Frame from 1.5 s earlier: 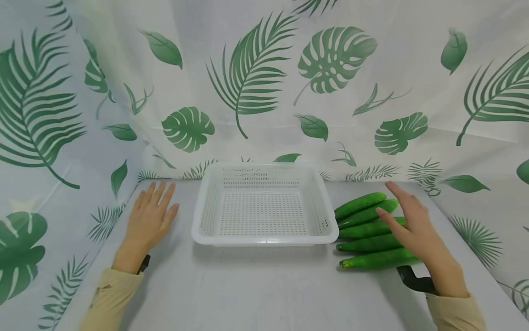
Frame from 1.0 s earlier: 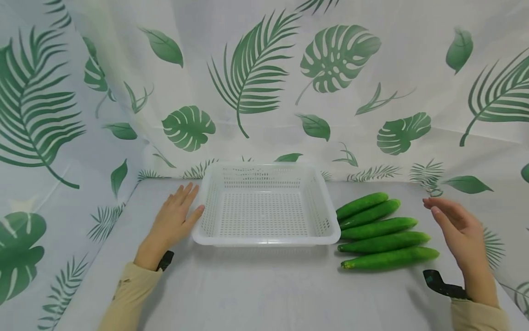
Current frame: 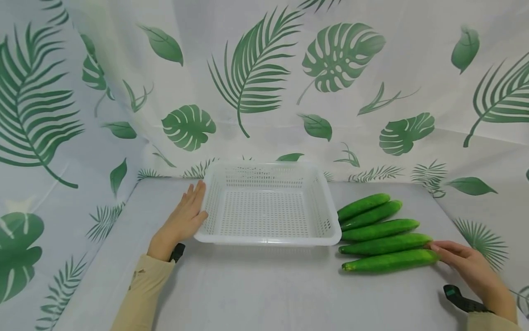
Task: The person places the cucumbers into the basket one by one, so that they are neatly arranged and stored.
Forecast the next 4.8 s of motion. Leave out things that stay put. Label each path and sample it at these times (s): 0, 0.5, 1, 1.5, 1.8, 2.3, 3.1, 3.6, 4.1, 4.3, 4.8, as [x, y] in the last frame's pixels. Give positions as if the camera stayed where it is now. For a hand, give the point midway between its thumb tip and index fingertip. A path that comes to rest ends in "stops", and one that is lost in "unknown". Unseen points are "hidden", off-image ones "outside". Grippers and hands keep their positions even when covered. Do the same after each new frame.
green cucumber: [392, 261] [393, 261] [394, 262] [398, 260] [403, 256] [408, 233] [339, 178] [294, 165] [267, 174] [263, 177] [262, 183]
right hand: [435, 248] [429, 254] [432, 256] [439, 254] [447, 251] [457, 232] [384, 180] [335, 161] [300, 166] [295, 169] [296, 176]

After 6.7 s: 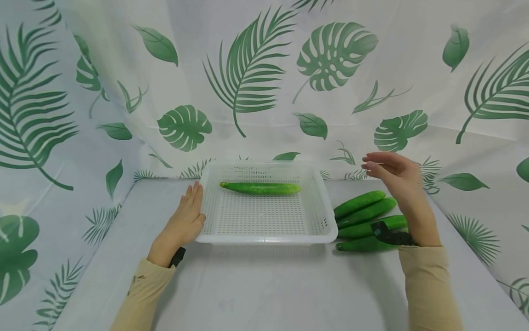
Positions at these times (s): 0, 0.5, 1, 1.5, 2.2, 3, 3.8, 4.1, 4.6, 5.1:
green cucumber: [370, 245] [370, 245] [370, 245] [370, 245] [382, 240] [391, 239] [416, 205] [415, 179] [362, 147] [285, 153]
right hand: [376, 160] [438, 186] [428, 212] [421, 225] [416, 236] [434, 233] [463, 198] [464, 175] [408, 147] [323, 148]

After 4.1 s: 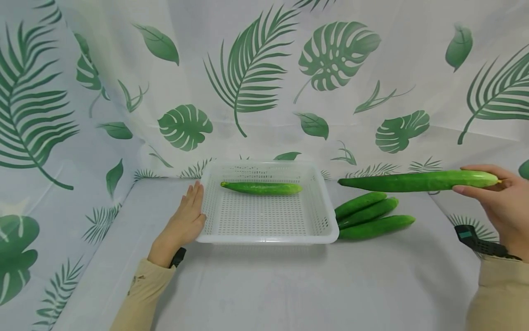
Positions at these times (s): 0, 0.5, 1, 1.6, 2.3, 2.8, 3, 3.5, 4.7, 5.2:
green cucumber: [419, 181] [365, 148] [287, 154] [262, 182] [261, 192] [259, 199] stops
right hand: [466, 176] [411, 148] [324, 148] [291, 171] [295, 184] [302, 198] [303, 197] [317, 175] [421, 193] [408, 208]

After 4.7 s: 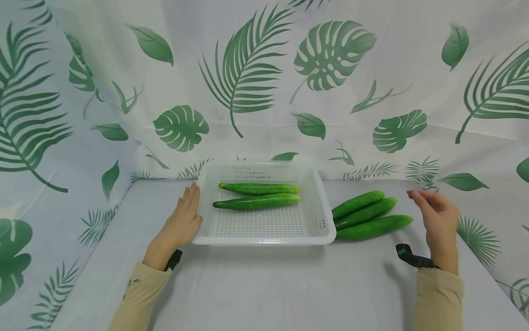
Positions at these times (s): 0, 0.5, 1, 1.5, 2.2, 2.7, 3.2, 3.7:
green cucumber: [373, 228] [373, 228] [372, 229] [375, 231] [386, 230] [402, 216] [410, 180] [356, 158]
right hand: [419, 192] [406, 207] [403, 221] [412, 225] [426, 224] [450, 206] [465, 173] [414, 155]

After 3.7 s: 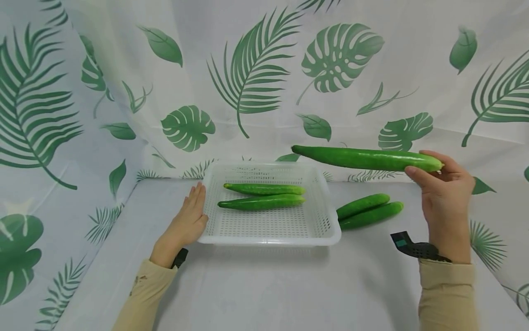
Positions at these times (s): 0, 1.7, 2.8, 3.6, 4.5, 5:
green cucumber: [367, 159] [263, 210] [262, 216] stops
right hand: [421, 157] [308, 203] [317, 196] [423, 173] [402, 205] unknown

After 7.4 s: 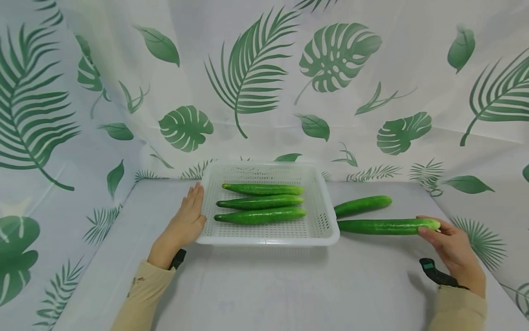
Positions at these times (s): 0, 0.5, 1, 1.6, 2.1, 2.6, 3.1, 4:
green cucumber: [388, 226] [404, 216] [388, 196] [364, 168] [303, 174] [267, 202] [264, 213] [268, 217]
right hand: [427, 223] [450, 216] unknown

